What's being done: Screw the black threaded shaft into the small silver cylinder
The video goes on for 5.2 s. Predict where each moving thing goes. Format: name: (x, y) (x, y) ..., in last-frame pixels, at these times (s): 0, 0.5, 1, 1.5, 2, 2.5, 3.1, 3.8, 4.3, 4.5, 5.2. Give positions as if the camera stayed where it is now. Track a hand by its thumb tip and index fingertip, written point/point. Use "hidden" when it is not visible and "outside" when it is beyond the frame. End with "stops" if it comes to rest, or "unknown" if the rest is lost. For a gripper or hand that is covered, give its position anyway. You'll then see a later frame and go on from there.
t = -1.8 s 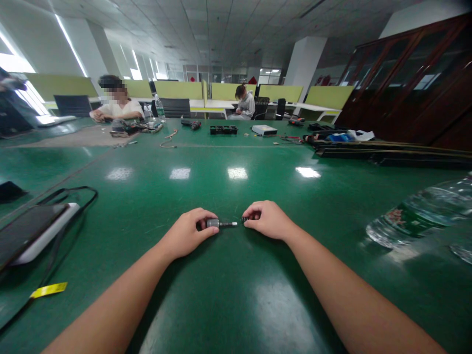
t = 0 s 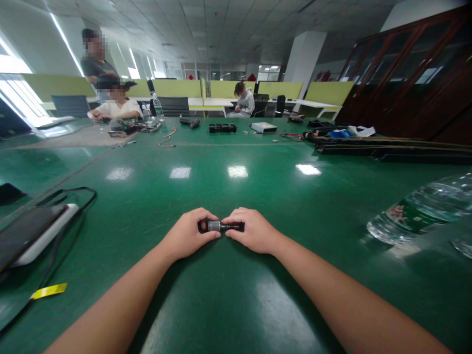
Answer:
black threaded shaft: (233, 226) (234, 227) (235, 226) (236, 225) (240, 225) (244, 223) (245, 222) (235, 226) stops
right hand: (227, 233)/(221, 226) (229, 231)/(222, 227) (232, 231)/(226, 228) (231, 231)/(228, 227) (235, 230)/(232, 227) (240, 228)/(236, 225) (239, 227)/(236, 223) (232, 231)/(224, 224) (229, 232)/(222, 226) (228, 233)/(223, 228) (232, 232)/(226, 228)

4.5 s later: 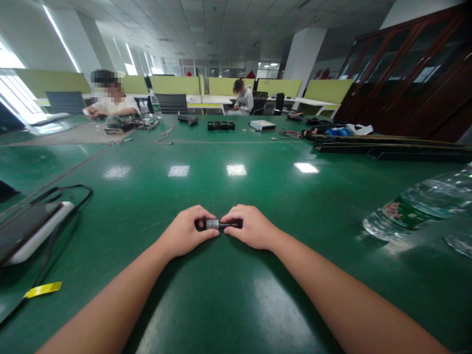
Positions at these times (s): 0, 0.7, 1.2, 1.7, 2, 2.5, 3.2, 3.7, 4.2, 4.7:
black threaded shaft: (232, 224) (233, 224) (238, 223) (244, 221) (235, 222) (232, 223) (231, 223) (233, 224) (234, 224) (239, 221)
right hand: (225, 230)/(220, 226) (229, 230)/(223, 226) (234, 229)/(231, 225) (239, 226)/(236, 223) (231, 227)/(224, 217) (229, 229)/(221, 222) (226, 230)/(219, 225) (227, 229)/(221, 226) (230, 230)/(224, 226) (233, 228)/(230, 225)

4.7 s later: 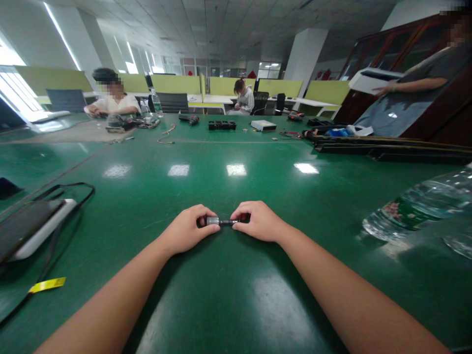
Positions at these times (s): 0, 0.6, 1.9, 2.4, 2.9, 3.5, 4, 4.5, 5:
right hand: (234, 227)/(231, 224) (241, 223)/(238, 219) (233, 225)/(223, 218) (231, 229)/(224, 220) (227, 229)/(222, 224) (230, 229)/(224, 225) (231, 229)/(226, 225) (234, 228)/(232, 224) (240, 225)/(237, 222)

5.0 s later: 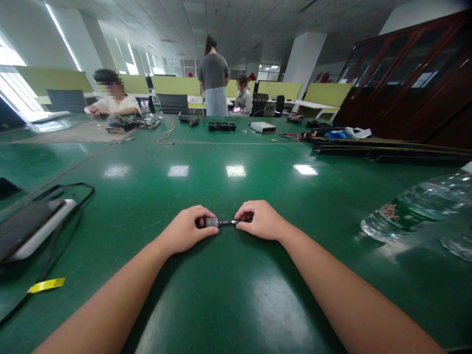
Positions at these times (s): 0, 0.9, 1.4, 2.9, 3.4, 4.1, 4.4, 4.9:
black threaded shaft: (243, 219) (242, 220) (233, 221) (230, 224) (231, 224) (232, 223) stops
right hand: (239, 225)/(236, 222) (237, 225)/(234, 223) (229, 228)/(222, 220) (226, 230)/(220, 222) (224, 229)/(220, 224) (227, 228)/(224, 224) (228, 227)/(224, 223) (230, 224)/(226, 222)

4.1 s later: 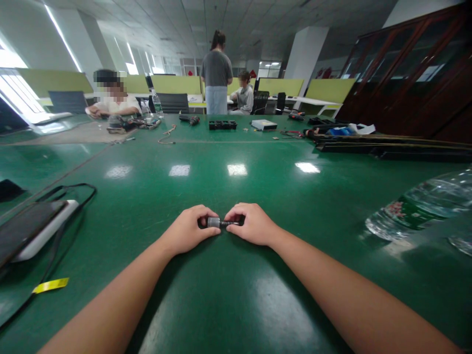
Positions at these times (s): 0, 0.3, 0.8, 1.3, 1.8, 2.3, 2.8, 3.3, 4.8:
black threaded shaft: (234, 222) (234, 222) (236, 220) (244, 214) (234, 218) (232, 219) (231, 221) (231, 221) (243, 212)
right hand: (229, 228)/(226, 224) (230, 227)/(226, 223) (232, 224)/(228, 222) (243, 216)/(237, 214) (232, 222)/(225, 212) (231, 226)/(222, 216) (227, 227)/(222, 219) (227, 225)/(221, 222) (241, 215)/(237, 212)

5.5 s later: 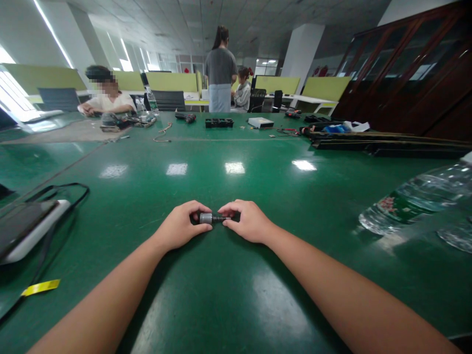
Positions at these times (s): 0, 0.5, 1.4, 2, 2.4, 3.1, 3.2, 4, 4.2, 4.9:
black threaded shaft: (228, 217) (228, 218) (227, 220) (228, 220) (229, 220) (242, 211) (239, 214) (228, 217) stops
right hand: (226, 222)/(218, 214) (225, 223)/(218, 217) (221, 227)/(216, 221) (224, 225)/(218, 221) (223, 228)/(220, 221) (237, 215)/(236, 212) (235, 218)/(234, 215) (227, 222)/(218, 215) (227, 222)/(218, 215) (222, 228)/(218, 221)

